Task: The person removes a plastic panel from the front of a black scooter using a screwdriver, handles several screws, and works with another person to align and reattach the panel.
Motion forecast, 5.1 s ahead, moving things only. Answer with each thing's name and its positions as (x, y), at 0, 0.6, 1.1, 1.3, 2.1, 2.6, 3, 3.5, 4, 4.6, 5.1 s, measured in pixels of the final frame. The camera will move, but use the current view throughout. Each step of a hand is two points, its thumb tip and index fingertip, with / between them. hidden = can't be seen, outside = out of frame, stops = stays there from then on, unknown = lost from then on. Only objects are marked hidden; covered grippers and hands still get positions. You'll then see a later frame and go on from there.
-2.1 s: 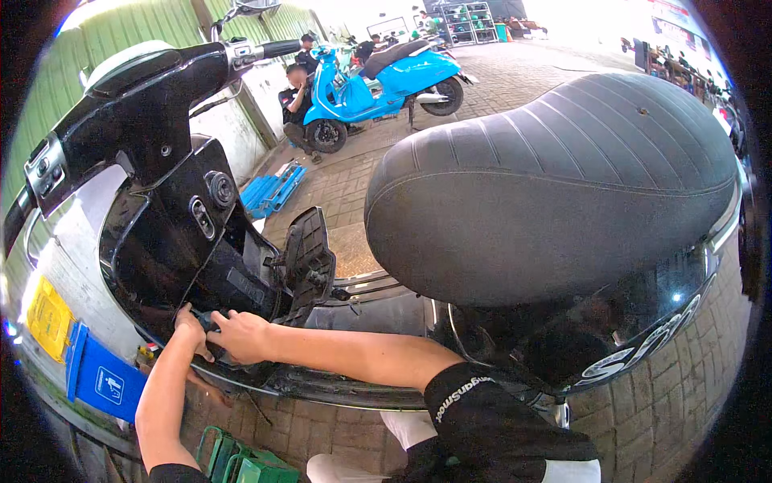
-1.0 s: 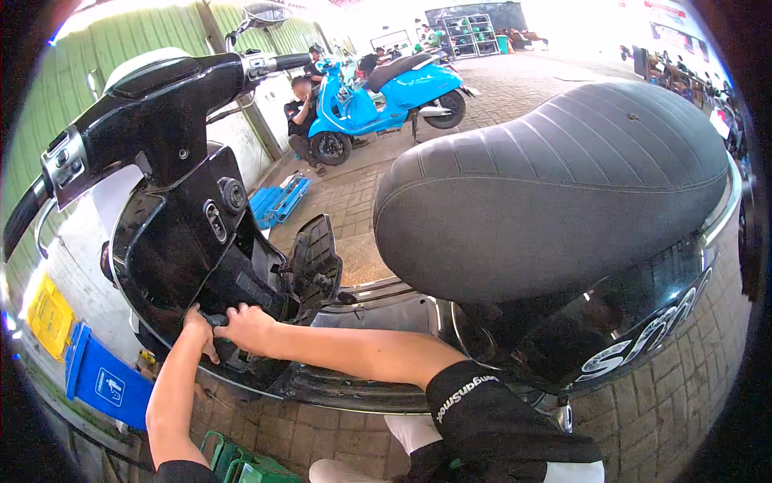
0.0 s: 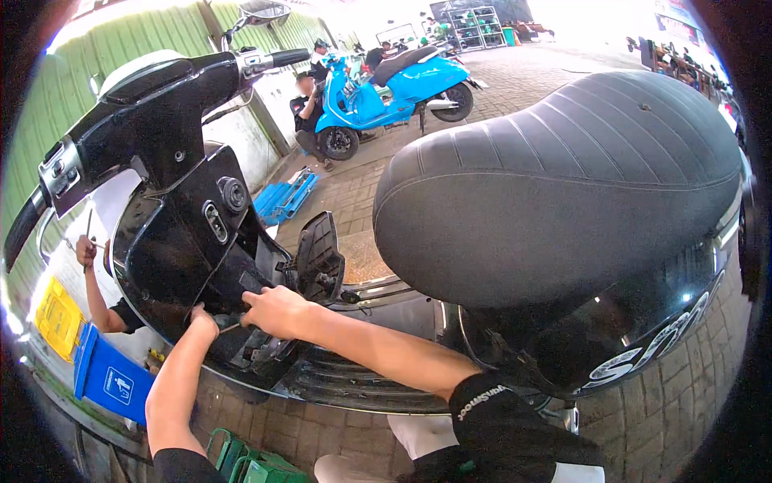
green-handled screwdriver: (239, 324) (303, 233) (323, 234) (329, 212) (387, 413) (332, 444) (321, 458) outside outside hidden outside
left hand: (207, 344)/(204, 332) (206, 331)/(204, 322) (231, 333)/(229, 330) (269, 380)/(263, 372) (341, 429)/(343, 431) (312, 450)/(312, 437) (306, 465)/(310, 453) outside outside outside outside
right hand: (264, 329)/(247, 330) (344, 286)/(320, 264) (363, 280)/(341, 264) (363, 257)/(350, 238) (387, 441)/(382, 411) (341, 447)/(335, 436) (328, 459)/(323, 447) (324, 482)/(327, 473) (305, 467)/(312, 457) (197, 436)/(203, 429) (169, 395)/(174, 395)

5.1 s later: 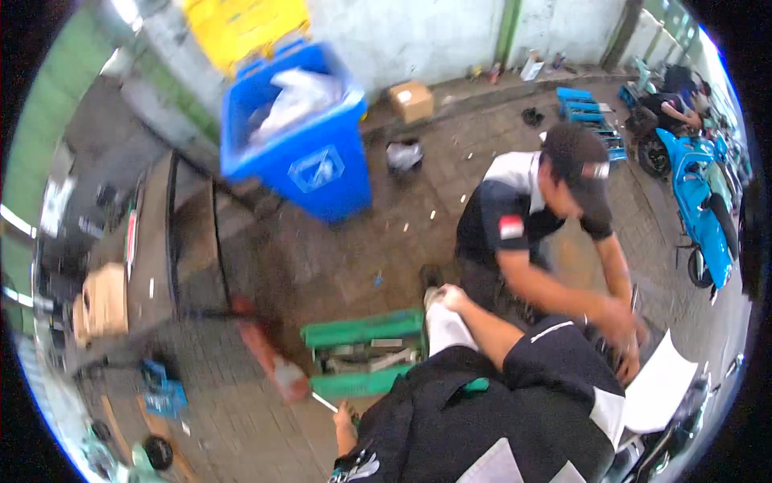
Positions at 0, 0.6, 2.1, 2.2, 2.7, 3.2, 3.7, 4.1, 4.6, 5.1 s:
green-handled screwdriver: (341, 412) (383, 170) (565, 101) (572, 104) (649, 202) (638, 315) (616, 322) (617, 330) (626, 364) (637, 366)
left hand: (344, 399)/(348, 402) (394, 179)/(387, 180) (568, 110)/(565, 107) (576, 114)/(574, 113) (650, 214)/(649, 215) (636, 326)/(634, 329) (611, 328)/(609, 332) (613, 341)/(611, 343) (630, 378)/(622, 381) (629, 383)/(623, 374)
right hand: (437, 301)/(435, 295) (435, 173)/(434, 173) (556, 171)/(551, 179) (556, 170)/(551, 178) (585, 226)/(578, 232) (556, 307)/(550, 308) (501, 312)/(496, 308) (570, 327)/(565, 327) (585, 372)/(582, 374) (646, 357)/(647, 357)

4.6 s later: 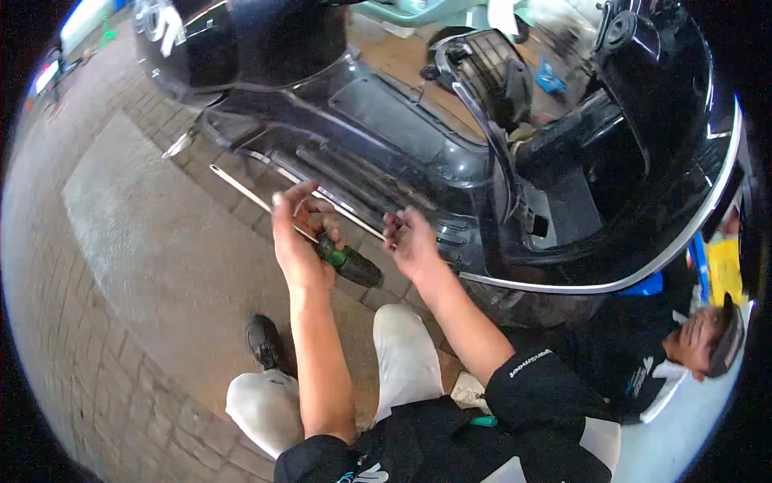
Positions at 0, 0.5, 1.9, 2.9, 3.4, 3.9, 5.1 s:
green-handled screwdriver: (323, 248) (403, 197) (589, 155) (587, 170) (541, 145) (548, 138) (534, 116)
left hand: (288, 191)/(319, 181) (371, 140)/(424, 176) (351, 173)/(346, 171) (350, 171)/(346, 169) (345, 173)/(342, 173) (351, 168)/(346, 172) (353, 165)/(346, 166)
right hand: (407, 215)/(404, 212) (359, 262)/(460, 227) (580, 193)/(580, 133) (583, 205)/(575, 162) (509, 148)/(531, 132) (530, 149)/(550, 120) (503, 134)/(499, 114)

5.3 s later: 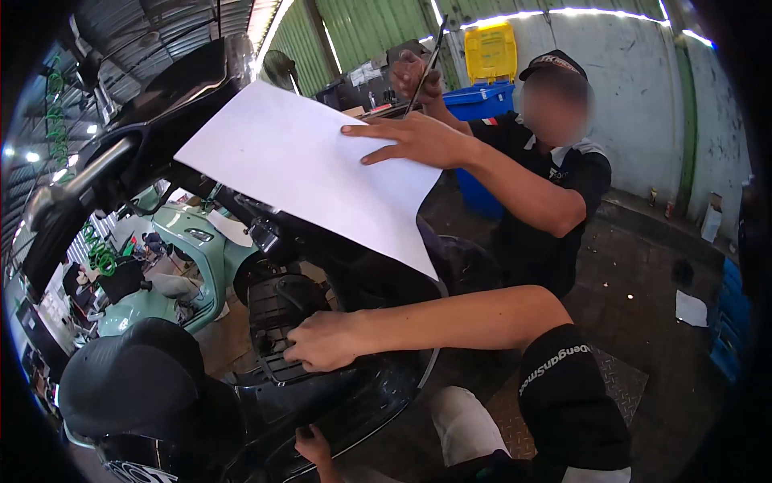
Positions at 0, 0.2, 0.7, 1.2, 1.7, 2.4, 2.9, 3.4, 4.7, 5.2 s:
white paper sheet: (320, 169) (320, 169) (320, 169) (347, 144) (347, 119) (315, 154) (351, 183) (374, 165) stops
left hand: (310, 426)/(309, 430) (311, 426)/(309, 430) (378, 428)/(371, 421) (345, 162)/(271, 114) (489, 183)/(478, 117) (236, 125)/(236, 143) (295, 122)/(299, 162) (279, 138)/(264, 189) (417, 355)/(404, 343) (388, 303)/(378, 287)
right hand: (311, 366)/(306, 362) (305, 363)/(294, 354) (298, 364)/(287, 358) (295, 369)/(281, 364) (312, 374)/(293, 367) (327, 395)/(315, 393) (325, 409)/(314, 398) (316, 408)/(317, 396) (321, 381)/(310, 372) (301, 357)/(295, 349)

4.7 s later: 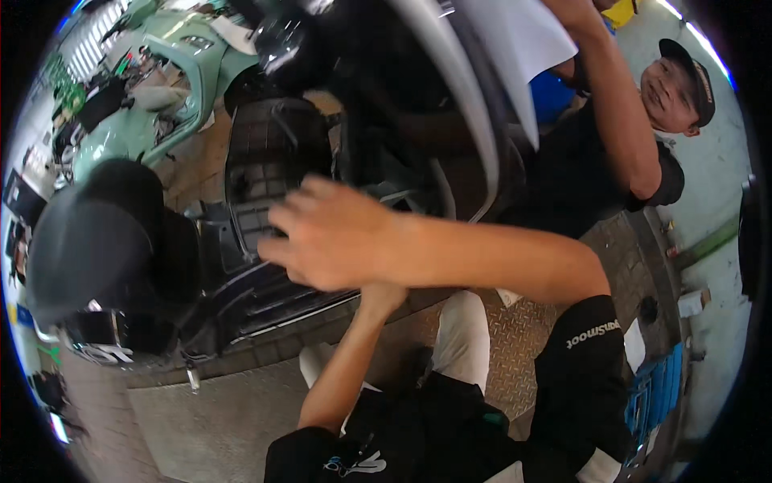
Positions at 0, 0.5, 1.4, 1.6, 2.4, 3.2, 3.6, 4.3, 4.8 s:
green-handled screwdriver: hidden hidden (272, 206) (253, 202) (275, 224) (285, 230) (272, 221) (634, 387) (346, 346)
left hand: (407, 247)/(398, 226) (393, 165)/(387, 142) (380, 143)/(371, 120) (373, 133)/(361, 110) (408, 150)/(398, 129) (430, 149)/(416, 126) (431, 150)/(418, 129) (414, 248)/(395, 234) (308, 267)/(297, 256)
right hand: (286, 267)/(274, 252) (267, 229)/(261, 212) (272, 223)/(257, 210) (260, 220)/(242, 206) (278, 243)/(270, 227) (283, 246)/(271, 223) (262, 228)/(252, 215) (511, 343)/(593, 277) (364, 347)/(356, 313)

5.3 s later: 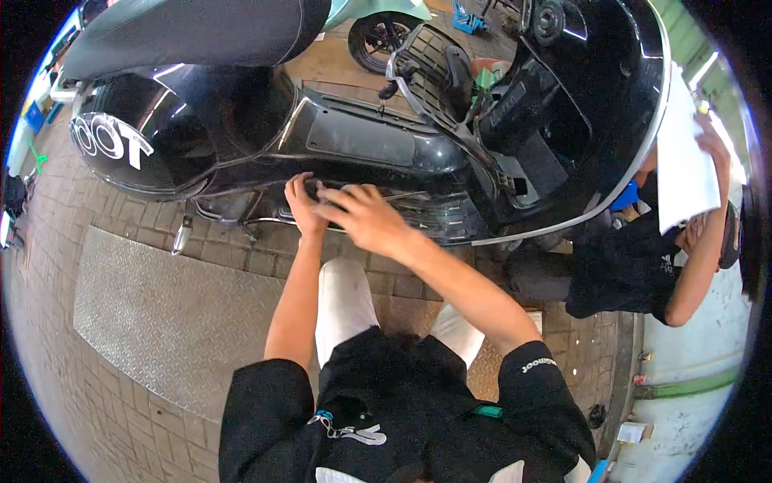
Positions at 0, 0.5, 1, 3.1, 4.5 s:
green-handled screwdriver: (321, 192) hidden hidden (307, 194) (297, 194)
left hand: (318, 185)/(308, 176) (291, 199)/(285, 194) (299, 194)/(290, 184) (306, 196)/(301, 192) (299, 189)/(291, 186)
right hand: (345, 219)/(320, 207) (257, 204)/(238, 188) (287, 250)/(276, 238) (636, 87)/(636, 102) (636, 87)/(628, 91)

